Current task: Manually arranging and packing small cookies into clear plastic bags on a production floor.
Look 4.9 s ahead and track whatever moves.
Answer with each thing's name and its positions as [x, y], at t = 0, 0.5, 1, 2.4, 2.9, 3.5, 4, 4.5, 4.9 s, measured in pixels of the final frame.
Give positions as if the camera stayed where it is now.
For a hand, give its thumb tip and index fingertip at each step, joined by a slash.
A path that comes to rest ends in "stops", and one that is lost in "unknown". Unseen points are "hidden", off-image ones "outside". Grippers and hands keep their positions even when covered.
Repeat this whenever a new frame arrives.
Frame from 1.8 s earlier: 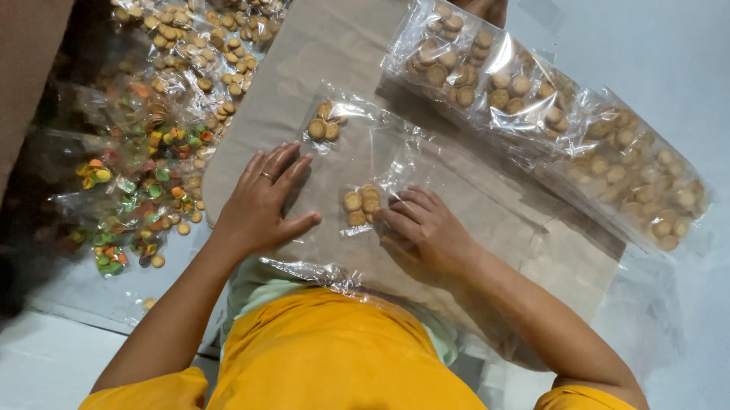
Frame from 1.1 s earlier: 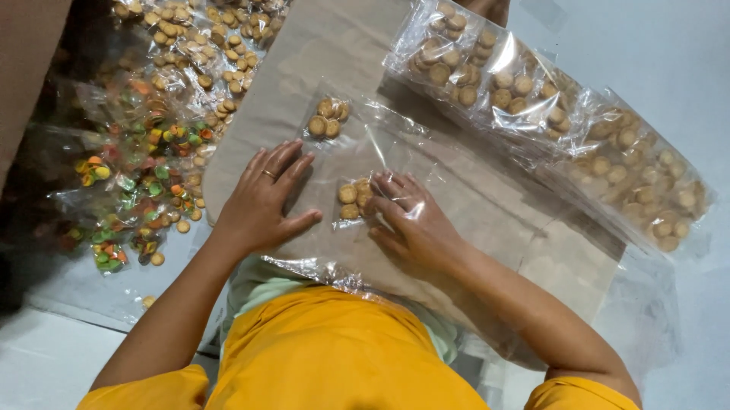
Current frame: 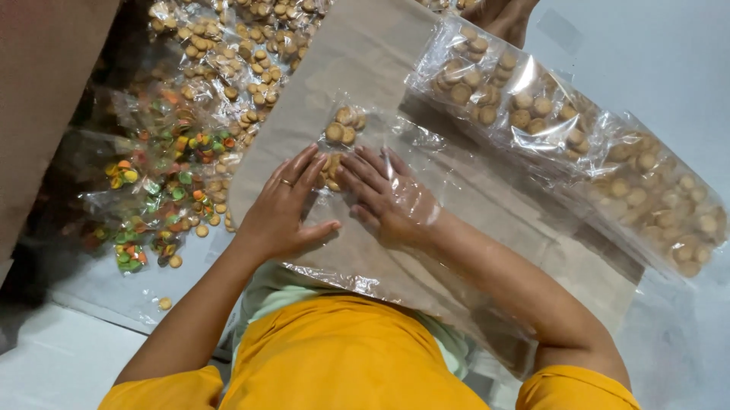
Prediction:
small clear packet of round cookies: hidden hidden hidden hidden hidden [224, 96] [241, 135] [498, 291] [591, 309]
left hand: [337, 228]/[325, 157] [344, 230]/[339, 166] [339, 220]/[337, 163] [253, 86]/[236, 76] [226, 81]/[209, 78] [219, 92]/[209, 86] [219, 137]/[212, 115] [467, 279]/[481, 269] [479, 293]/[479, 272]
right hand: [352, 213]/[337, 168] [361, 217]/[343, 176] [501, 239]/[502, 214] [560, 233]/[557, 226] [564, 241]/[564, 236] [566, 236]/[567, 231] [581, 235]/[579, 222] [488, 316]/[513, 278] [602, 316]/[620, 306]

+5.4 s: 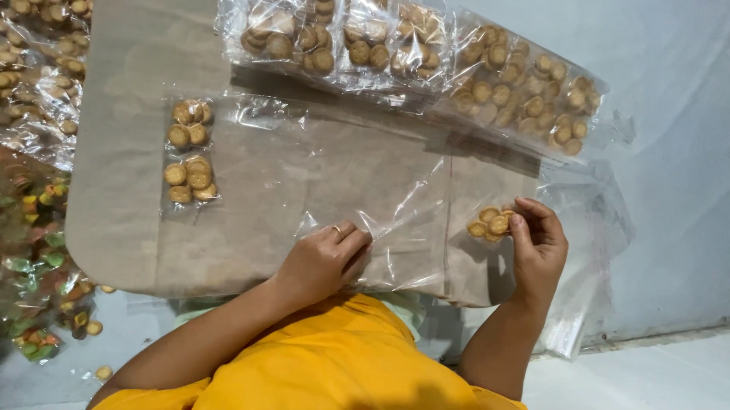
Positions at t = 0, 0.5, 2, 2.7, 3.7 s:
small clear packet of round cookies: [492, 223] [373, 240] [251, 246] [157, 257] hidden
large clear plastic bag: [306, 199] [312, 205] [294, 222] [305, 226] [326, 215]
left hand: [365, 251]/[366, 242] [357, 266]/[361, 254] [321, 304]/[322, 299] [331, 312]/[333, 308] [205, 245]/[184, 210]
right hand: [515, 215]/[517, 201] [439, 230]/[431, 211] [312, 264]/[269, 244] [200, 273]/[167, 251] [461, 221]/[461, 220]

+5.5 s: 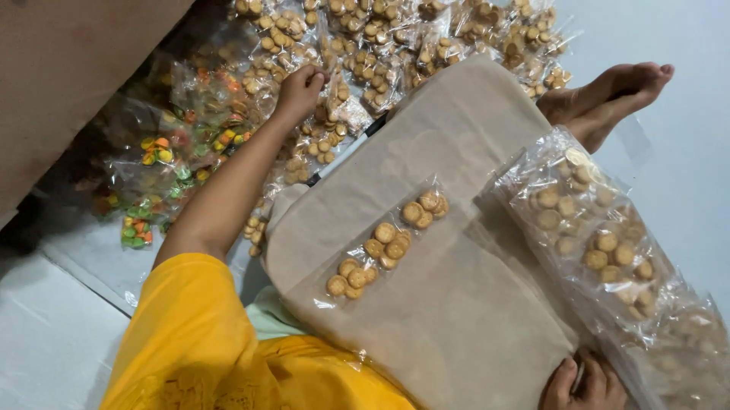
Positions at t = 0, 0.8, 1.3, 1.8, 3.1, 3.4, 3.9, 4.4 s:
small clear packet of round cookies: [330, 89] outside [470, 387] stops
left hand: [319, 77]/[327, 78] [372, 390]/[390, 406] [478, 360]/[484, 371] [470, 375]/[484, 348] [464, 371]/[471, 367] [463, 371]/[469, 368] [463, 373]/[468, 371] [462, 378]/[469, 375]
right hand: [568, 365]/[580, 358] outside/[565, 390] [481, 399]/[471, 386] [482, 386]/[473, 372] [485, 386]/[479, 366] stops

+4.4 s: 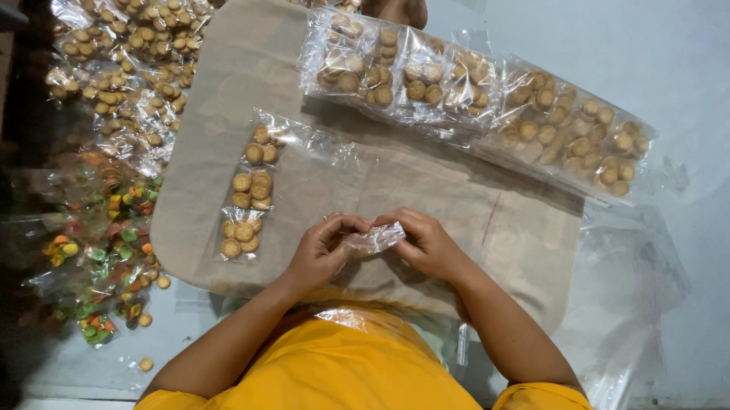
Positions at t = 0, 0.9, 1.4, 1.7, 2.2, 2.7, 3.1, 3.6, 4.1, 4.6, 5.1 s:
small clear packet of round cookies: [374, 240] [374, 241] [381, 248] [376, 255] [373, 251] [372, 228] [375, 223] [442, 191] [555, 207] [418, 238] [337, 242]
large clear plastic bag: [359, 223] [359, 223] [359, 223] [359, 223] [359, 223] [359, 223] [359, 223] [359, 223] [355, 218] [344, 226] [311, 249]
left hand: [361, 239]/[367, 233] [364, 239]/[369, 232] [363, 242]/[372, 239] [359, 244]/[373, 242] [352, 240]/[366, 241] [358, 236]/[357, 205] [376, 237]/[366, 197] [401, 273]/[398, 253] [392, 262]/[395, 254] [378, 272]/[381, 260] [363, 286]/[366, 277]
right hand: [392, 235]/[376, 224] [388, 233]/[383, 234] [386, 237]/[381, 225] [393, 242]/[383, 239] [408, 239]/[390, 243] [423, 217]/[398, 215] [372, 247]/[377, 207] [439, 197]/[447, 177] [562, 213]/[570, 195] [404, 257]/[401, 223] [358, 251]/[337, 219]

